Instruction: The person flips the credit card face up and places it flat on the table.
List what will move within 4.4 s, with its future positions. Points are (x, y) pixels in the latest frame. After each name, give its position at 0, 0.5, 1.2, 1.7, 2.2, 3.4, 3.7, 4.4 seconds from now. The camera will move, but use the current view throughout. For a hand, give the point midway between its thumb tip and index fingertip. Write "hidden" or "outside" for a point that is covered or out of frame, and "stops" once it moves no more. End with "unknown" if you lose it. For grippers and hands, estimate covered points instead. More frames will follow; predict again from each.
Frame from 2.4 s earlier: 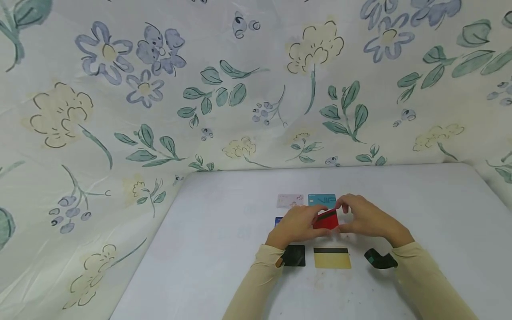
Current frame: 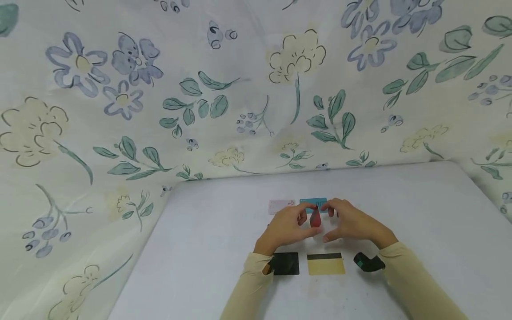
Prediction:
red and white credit card: (315, 217) (318, 220) (315, 224) (312, 226) (312, 225) (313, 228) (313, 231) (315, 238)
left hand: (304, 218) (307, 218) (304, 222) (300, 220) (296, 217) (289, 223) (289, 226) (290, 232)
right hand: (307, 224) (304, 227) (302, 232) (301, 233) (304, 230) (311, 229) (311, 231) (312, 236)

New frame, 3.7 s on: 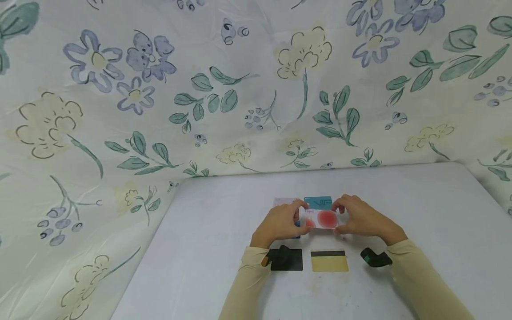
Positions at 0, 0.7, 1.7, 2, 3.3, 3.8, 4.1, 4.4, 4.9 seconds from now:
red and white credit card: (321, 219) (322, 226) (322, 230) stops
left hand: (296, 218) (297, 224) (296, 228) (296, 229) (282, 221) (271, 232) (266, 242) (263, 249) (260, 256)
right hand: (318, 222) (319, 228) (318, 231) (318, 231) (300, 221) (291, 230) (287, 239) (285, 246) (282, 259)

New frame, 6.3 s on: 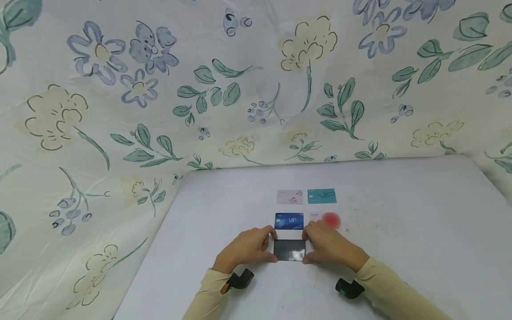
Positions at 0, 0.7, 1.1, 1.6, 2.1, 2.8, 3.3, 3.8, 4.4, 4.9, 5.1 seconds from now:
black credit card: (290, 250) (288, 251) (288, 251) (288, 251) (290, 245) (292, 242) stops
left hand: (264, 247) (262, 249) (262, 249) (263, 249) (273, 243) (283, 242) (286, 241) (285, 241) (280, 239) stops

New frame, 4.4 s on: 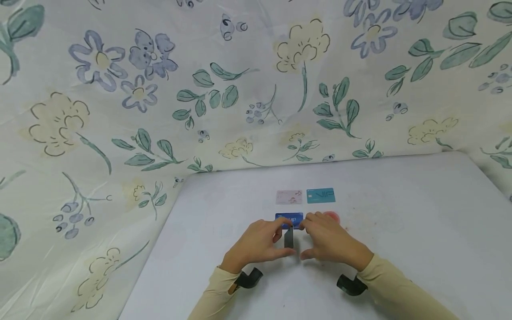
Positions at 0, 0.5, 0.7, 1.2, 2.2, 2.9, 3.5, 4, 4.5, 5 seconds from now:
black credit card: (290, 238) (292, 239) (293, 239) (295, 239) (294, 240) (291, 239) (290, 240) (290, 241) (289, 246) (289, 249)
left hand: (279, 238) (279, 237) (279, 238) (281, 238) (280, 238) (272, 237) (269, 238) (267, 238) (266, 243) (265, 246)

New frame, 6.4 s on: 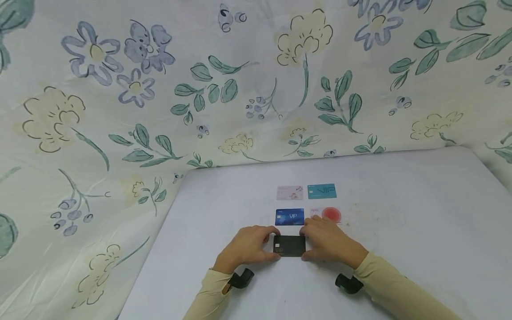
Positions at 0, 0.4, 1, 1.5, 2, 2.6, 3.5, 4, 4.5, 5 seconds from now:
left hand: (266, 245) (266, 245) (267, 242) (275, 234) (290, 231) (303, 238) (304, 244) stops
right hand: (288, 247) (288, 247) (288, 245) (297, 224) (310, 222) (319, 234) (327, 246) stops

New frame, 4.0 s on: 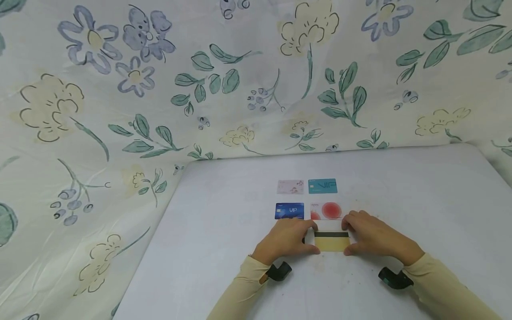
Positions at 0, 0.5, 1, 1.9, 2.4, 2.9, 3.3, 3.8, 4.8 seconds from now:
gold credit card: (332, 242) (332, 241) (332, 241) (332, 240) (332, 240) (332, 238) (333, 236) (334, 234) (336, 232)
left hand: (304, 240) (304, 240) (304, 239) (304, 239) (303, 239) (304, 239) (304, 238) (307, 235) (313, 232)
right hand: (328, 242) (328, 241) (329, 241) (330, 242) (329, 241) (329, 239) (330, 238) (330, 234) (330, 230)

